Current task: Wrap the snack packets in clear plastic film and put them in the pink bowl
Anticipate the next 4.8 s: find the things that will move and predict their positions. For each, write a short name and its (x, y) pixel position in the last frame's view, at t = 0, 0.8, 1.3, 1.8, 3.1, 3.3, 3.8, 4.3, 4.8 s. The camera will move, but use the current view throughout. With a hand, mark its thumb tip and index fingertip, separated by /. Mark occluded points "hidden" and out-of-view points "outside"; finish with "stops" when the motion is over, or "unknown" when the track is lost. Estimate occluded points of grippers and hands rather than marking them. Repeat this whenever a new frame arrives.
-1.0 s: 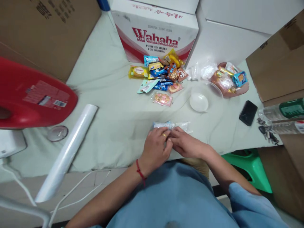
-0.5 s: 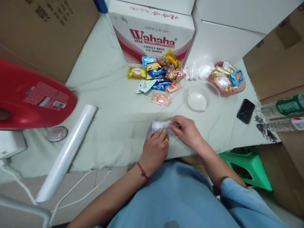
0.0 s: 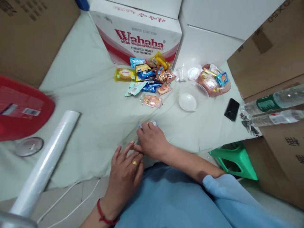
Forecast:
light blue snack packet in clear film: (147, 125) (221, 72) (217, 80) (213, 88) stops
clear plastic film sheet: hidden hidden hidden hidden (196, 69) (192, 75) (159, 111) (158, 118) (161, 111)
left hand: (140, 160)/(145, 156) (134, 151)/(138, 147) (133, 150)/(137, 147) (133, 151)/(138, 147) (135, 139)/(138, 136) (147, 117)/(149, 117) (154, 115)/(153, 115) (159, 114)/(155, 120) (150, 108)/(147, 112)
right hand: (134, 141)/(139, 134) (237, 80)/(236, 75) unknown

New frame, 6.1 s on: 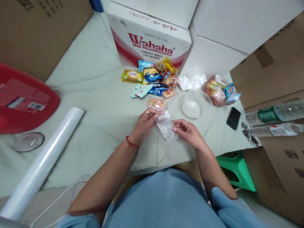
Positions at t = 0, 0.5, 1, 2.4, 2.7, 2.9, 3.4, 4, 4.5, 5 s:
clear plastic film sheet: (166, 126) (167, 126) (170, 126) (163, 130) (164, 128) (169, 122) (176, 122) (171, 123) (165, 134) (166, 148)
left hand: (160, 114)/(156, 116) (168, 123)/(165, 124) (161, 122)/(158, 122) (157, 112)/(162, 120) (157, 110)/(160, 120) (155, 109)/(157, 118) (151, 108)/(153, 116) (143, 101)/(150, 109) (151, 113)/(156, 123) (140, 149)/(139, 151)
right hand: (172, 128)/(173, 124) (170, 128)/(171, 129) (178, 123)/(181, 125) (176, 118)/(176, 124) (180, 119)/(178, 123) (188, 121)/(186, 123) (206, 121)/(204, 125) (205, 129)/(205, 126) (166, 148)/(166, 138) (170, 118)/(171, 121)

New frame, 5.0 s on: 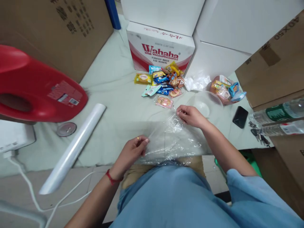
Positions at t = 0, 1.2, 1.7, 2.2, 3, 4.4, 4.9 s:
clear plastic film sheet: (172, 141) (163, 129) (168, 133) (162, 134) (162, 134) (162, 134) (163, 131)
yellow snack packet with barcode: (174, 68) (174, 68) (174, 68) (174, 68) (185, 58) (159, 131) (161, 131)
left hand: (149, 139)/(148, 142) (149, 129)/(146, 119) (151, 132)/(148, 118) (149, 133)/(145, 119) (150, 134)/(146, 121) (144, 132)/(144, 120) (136, 148)/(144, 139)
right hand: (176, 113)/(177, 116) (183, 124)/(187, 115) (194, 133)/(190, 127) (183, 108)/(182, 104) (185, 67)/(186, 65) (164, 134)/(158, 127) (181, 148)/(177, 146)

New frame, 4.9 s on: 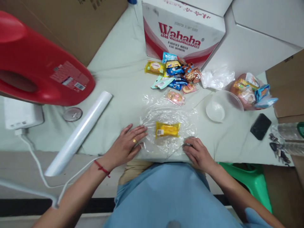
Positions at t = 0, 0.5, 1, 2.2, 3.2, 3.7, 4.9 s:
clear plastic film sheet: (169, 130) (169, 116) (167, 119) (176, 125) (159, 122) (158, 119) (247, 81)
yellow snack packet with barcode: (168, 130) (168, 130) (169, 125) (170, 124) (159, 122) (158, 119) (247, 81)
left hand: (139, 144)/(149, 136) (143, 119)/(142, 120) (153, 139)/(164, 132) (158, 124)/(156, 124) (167, 142)/(172, 135) (147, 137)/(150, 134) (144, 136)/(148, 132)
right hand: (186, 152)/(182, 149) (193, 119)/(191, 117) (167, 104)/(165, 94) (168, 137)/(159, 133) (163, 118)/(161, 120) (160, 124)/(161, 121) (272, 71)/(269, 67)

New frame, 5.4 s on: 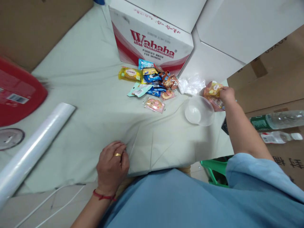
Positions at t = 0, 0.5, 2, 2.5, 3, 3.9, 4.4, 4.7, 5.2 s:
clear plastic film sheet: (215, 89) (211, 89) (215, 89) (217, 97) (223, 103) stops
yellow snack packet with barcode: (215, 89) (211, 89) (215, 89) (217, 97) (223, 103) stops
clear plastic film sheet: hidden hidden (137, 157) (136, 160) (144, 152) (149, 146) (158, 150) (155, 141) (149, 139)
left hand: (123, 151)/(129, 146) (117, 158)/(126, 156) (132, 157)/(133, 155) (128, 159)/(132, 157) (136, 158)/(139, 163) (138, 147)/(137, 145) (148, 143)/(148, 145) (143, 138)/(145, 140) (130, 135)/(131, 139)
right hand: (219, 91)/(217, 89) (215, 83)/(213, 83) (215, 93)/(220, 88) (223, 97)/(222, 97) (196, 119)/(192, 117) (164, 154)/(162, 158) (173, 146)/(175, 150) (173, 136)/(168, 128) (167, 132)/(166, 131)

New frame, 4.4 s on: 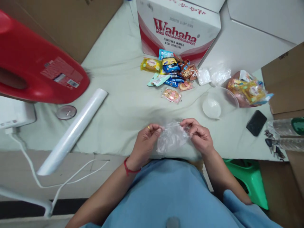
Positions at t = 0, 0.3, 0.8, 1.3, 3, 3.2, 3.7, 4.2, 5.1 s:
clear plastic film sheet: (171, 137) (170, 128) (165, 126) (170, 126) (165, 123) (165, 125) (160, 126) (158, 129) (173, 128)
left hand: (163, 129)/(163, 131) (159, 124)/(160, 127) (148, 120)/(148, 123) (140, 117)/(139, 122) (145, 103)/(145, 111) (147, 106)/(146, 114) unknown
right hand: (188, 134)/(189, 140) (188, 125)/(183, 117) (182, 121)/(181, 121) (198, 123)/(198, 123) (191, 147)/(182, 120) (174, 151)/(170, 120) (181, 157)/(180, 160) (181, 126)/(178, 132) (182, 120)/(183, 124)

